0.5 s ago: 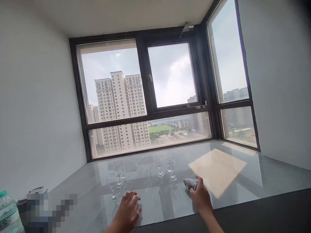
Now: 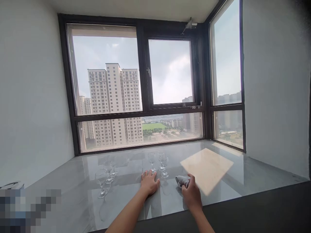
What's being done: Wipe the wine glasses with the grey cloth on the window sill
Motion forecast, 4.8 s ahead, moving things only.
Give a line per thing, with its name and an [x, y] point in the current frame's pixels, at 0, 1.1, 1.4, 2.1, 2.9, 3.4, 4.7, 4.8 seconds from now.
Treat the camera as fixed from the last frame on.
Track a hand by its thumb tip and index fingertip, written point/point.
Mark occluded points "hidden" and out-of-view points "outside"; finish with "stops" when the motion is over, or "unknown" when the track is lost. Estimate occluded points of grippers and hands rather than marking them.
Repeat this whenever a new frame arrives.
grey cloth: [182, 181] [182, 181] [182, 181] [182, 181] [182, 181] [182, 180] [159, 176] [164, 174]
clear wine glass: [153, 162] [127, 163] stops
clear wine glass: [165, 166] [165, 166] [164, 164] [123, 170] stops
clear wine glass: [162, 161] [162, 161] [162, 161] [162, 161] [158, 162] [128, 178] [151, 182] [153, 177]
left hand: [160, 179]/[156, 173] [161, 185]/[160, 175] [171, 183]/[168, 175] [132, 185]/[127, 177] [166, 174]/[162, 171] [132, 196]/[133, 197] [145, 182]/[148, 184] [145, 182]/[148, 184]
right hand: [187, 184]/[188, 175] [186, 184]/[187, 175] [187, 184]/[187, 175] [186, 184]/[186, 175] [186, 184]/[186, 175] [185, 183]/[185, 175] [162, 179]/[162, 170] [166, 177]/[167, 170]

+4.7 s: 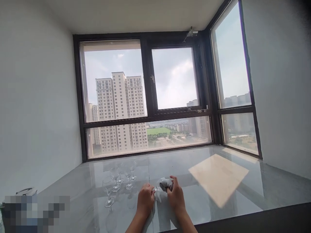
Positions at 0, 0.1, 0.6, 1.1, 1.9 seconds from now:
clear wine glass: [158, 190] [160, 185] [157, 179] [155, 185] [161, 189]
left hand: [152, 190]/[155, 193] [152, 190]/[155, 193] [152, 186]/[154, 190] [145, 190]/[151, 184] [154, 192]/[158, 187]

